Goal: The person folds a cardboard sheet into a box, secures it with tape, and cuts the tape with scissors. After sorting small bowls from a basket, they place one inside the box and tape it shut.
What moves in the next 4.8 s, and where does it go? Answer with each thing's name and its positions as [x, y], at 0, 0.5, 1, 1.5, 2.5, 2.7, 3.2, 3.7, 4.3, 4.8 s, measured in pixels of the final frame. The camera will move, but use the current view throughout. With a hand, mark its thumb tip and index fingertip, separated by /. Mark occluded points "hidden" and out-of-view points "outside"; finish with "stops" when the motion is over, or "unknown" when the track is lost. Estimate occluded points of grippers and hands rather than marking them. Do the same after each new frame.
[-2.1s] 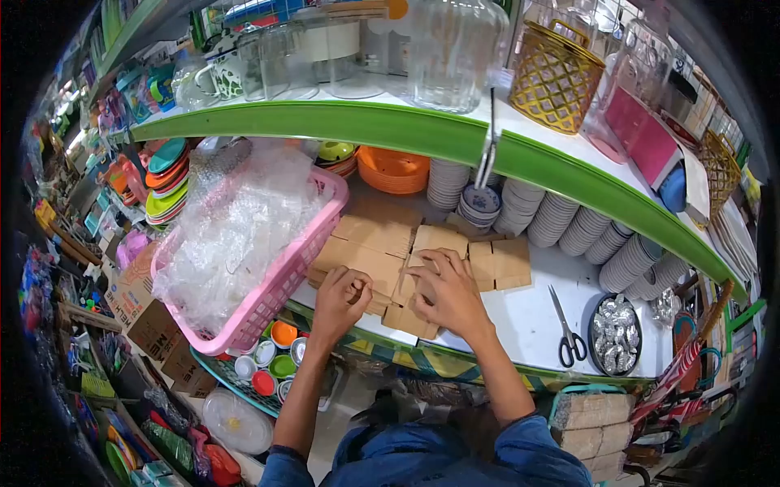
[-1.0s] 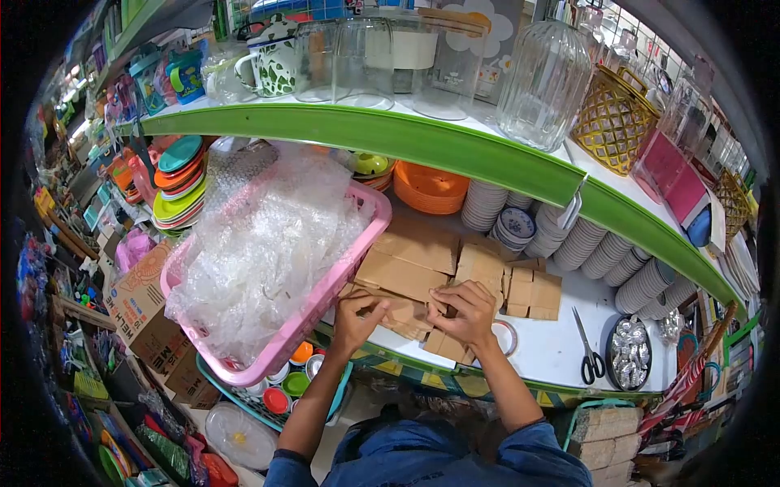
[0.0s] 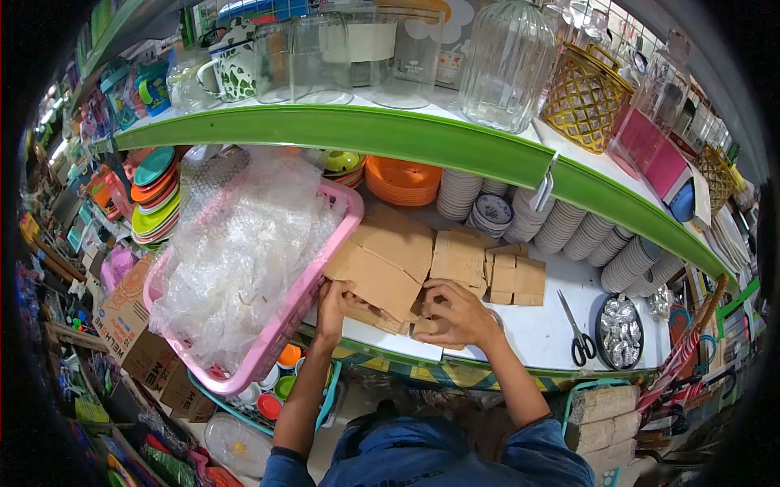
brown folding cardboard box: [381, 264] [378, 276] [373, 298] [404, 315] [580, 325] [591, 326] [586, 354] [591, 336] [564, 342] [561, 322]
left hand: [345, 282]/[354, 285] [333, 296]/[345, 286] [319, 329]/[326, 312] [339, 350]/[349, 317] [572, 345]/[549, 294] [575, 367]/[565, 297] [558, 371]/[593, 320] [570, 357]/[565, 284] [539, 362]/[564, 325] [541, 340]/[561, 306]
right hand: [421, 335]/[428, 313] [433, 316]/[442, 309] [450, 305]/[452, 304] [497, 313]/[495, 309] [599, 343]/[603, 326] [601, 354]/[611, 332] [624, 351]/[608, 320] [598, 348]/[612, 313] [565, 366]/[582, 326] [566, 345]/[583, 310]

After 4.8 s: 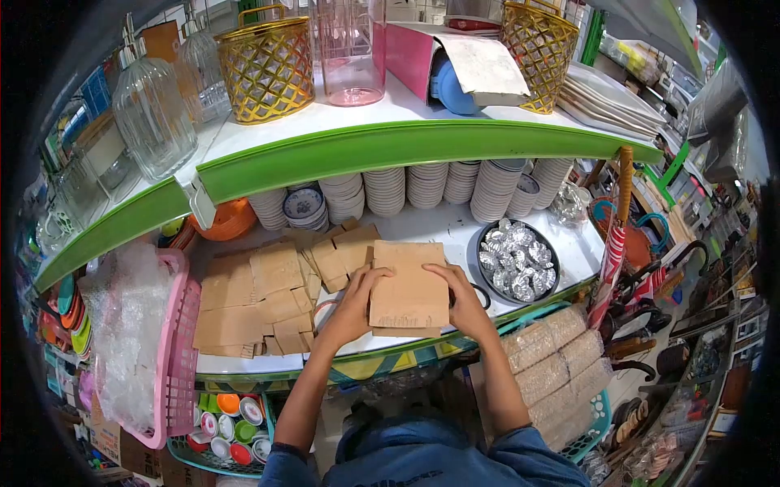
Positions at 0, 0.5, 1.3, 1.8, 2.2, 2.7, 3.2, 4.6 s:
roll of clear tape: [330, 317] [330, 317] [333, 322] [341, 336] [348, 329] [349, 321] [353, 326] [355, 330]
left hand: [391, 316]/[392, 274] [382, 311]/[386, 265] [333, 348]/[331, 339] [346, 348]/[339, 321] [335, 321]/[344, 312] [340, 314]/[345, 302] [337, 312]/[351, 304] [352, 324]/[344, 304]
right hand: [430, 309]/[428, 266] [425, 312]/[430, 262] [349, 349]/[345, 335] [357, 343]/[358, 356] [364, 339]/[361, 353] [360, 332]/[359, 344] [359, 338]/[360, 350] [370, 343]/[371, 355]

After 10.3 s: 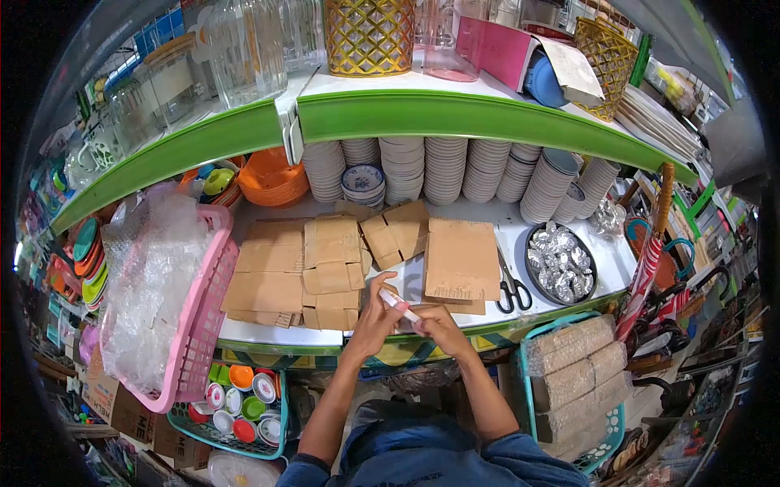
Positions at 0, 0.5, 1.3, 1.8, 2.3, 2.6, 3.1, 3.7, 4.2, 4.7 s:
left hand: [400, 297]/[394, 275] [399, 300]/[396, 278] [404, 304]/[397, 276] [403, 304]/[396, 282] [404, 306]/[395, 283] [399, 303]/[396, 284] [404, 305]/[394, 277] [407, 307]/[398, 279] [380, 294]/[393, 273] [411, 308]/[396, 276]

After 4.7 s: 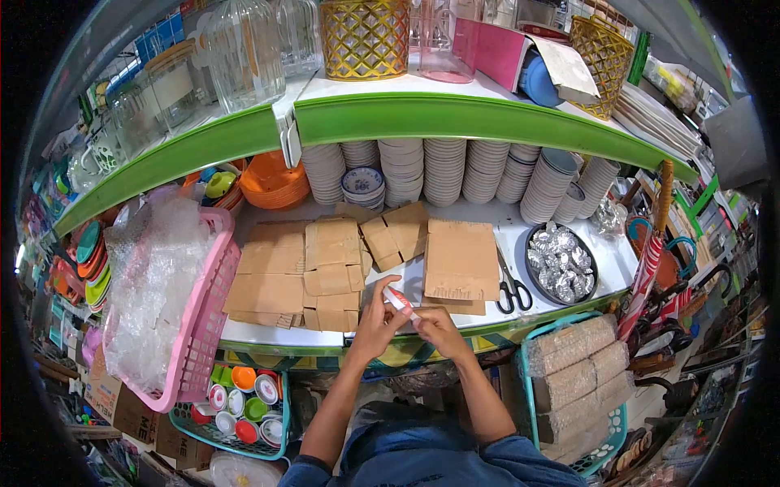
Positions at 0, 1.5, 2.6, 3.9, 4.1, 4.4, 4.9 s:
right hand: [416, 320]/[410, 330] [415, 325]/[413, 331] [414, 327]/[411, 325] [421, 322]/[422, 337] [421, 323]/[423, 337] [420, 323]/[421, 336] [419, 318]/[429, 334]

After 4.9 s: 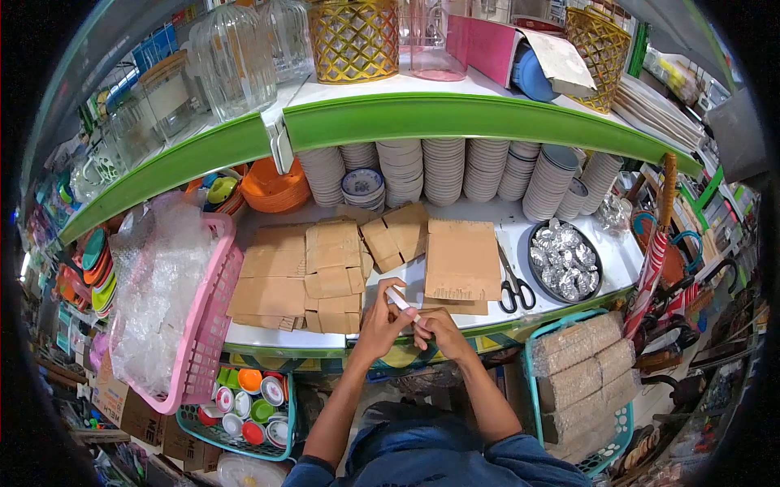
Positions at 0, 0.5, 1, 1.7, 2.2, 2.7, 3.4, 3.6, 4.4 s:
roll of clear tape: [402, 304] [405, 308] [402, 309] [409, 310] [432, 338] [458, 334] [463, 342] [462, 338] [459, 336]
left hand: [412, 306]/[400, 285] [407, 301]/[403, 291] [401, 297]/[405, 301] [396, 292]/[400, 303] [422, 331]/[404, 309] [463, 351]/[470, 347] [473, 324]/[474, 335] [470, 320]/[470, 319] [467, 312]/[466, 305]
right hand: [420, 319]/[430, 335] [422, 323]/[413, 336] [418, 331]/[417, 313] [432, 319]/[436, 314] [452, 329]/[453, 320] [475, 317]/[477, 311] [477, 300]/[483, 293] [479, 295]/[485, 289] [476, 293]/[478, 286]

